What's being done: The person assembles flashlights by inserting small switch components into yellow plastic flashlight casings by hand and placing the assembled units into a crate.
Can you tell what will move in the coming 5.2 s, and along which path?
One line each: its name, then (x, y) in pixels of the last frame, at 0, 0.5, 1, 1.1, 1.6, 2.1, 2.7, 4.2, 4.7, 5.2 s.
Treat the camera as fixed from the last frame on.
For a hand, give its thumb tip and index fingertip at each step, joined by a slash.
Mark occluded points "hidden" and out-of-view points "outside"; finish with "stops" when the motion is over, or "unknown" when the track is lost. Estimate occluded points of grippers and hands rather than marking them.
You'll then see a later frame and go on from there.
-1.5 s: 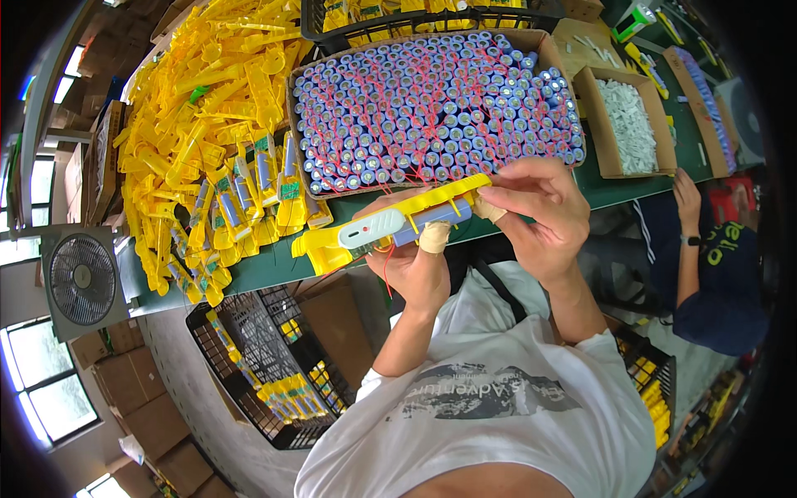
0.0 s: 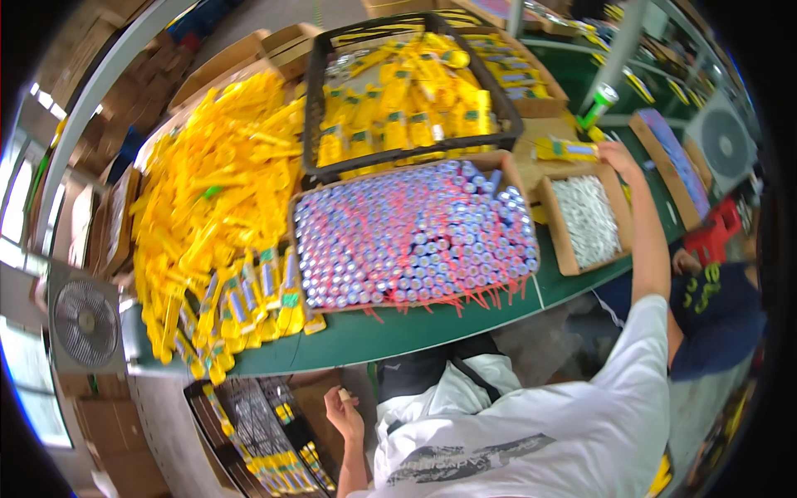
yellow flashlight casing with battery and white switch: (568, 151) hidden hidden hidden hidden hidden (554, 164) stops
yellow flashlight casing with battery and loose wires: (218, 411) (218, 411) (218, 411) (219, 401) (223, 412) (241, 403) (340, 357) (342, 354) (345, 368) (342, 358)
left hand: (340, 394)/(339, 390) (292, 425)/(296, 420) (231, 412)/(223, 415) (235, 407)/(225, 410) (231, 414)/(229, 419) (254, 421)/(259, 397) (356, 379)/(360, 337) (342, 348)/(362, 340) (356, 356)/(354, 343) (347, 349)/(352, 327)
right hand: (592, 152)/(588, 152) (466, 175)/(467, 172) (536, 212)/(547, 197) (497, 256)/(514, 232) (323, 391)/(318, 379) (298, 418)/(282, 402) (382, 405)/(377, 359) (399, 370)/(391, 333) (407, 363)/(401, 332) (402, 366)/(393, 335)

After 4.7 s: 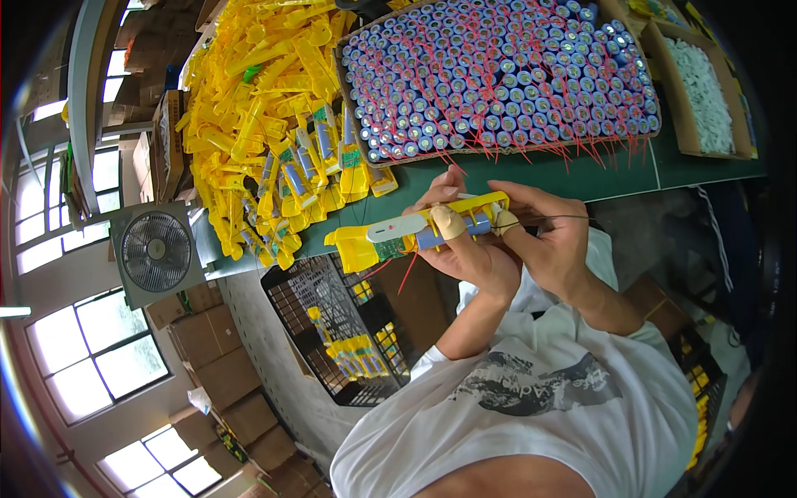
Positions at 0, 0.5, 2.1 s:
left hand: (433, 211)/(431, 195) (420, 202)/(428, 173) (451, 212)/(423, 204)
right hand: (502, 224)/(494, 181) (495, 228)/(484, 184) (483, 219)/(484, 182)

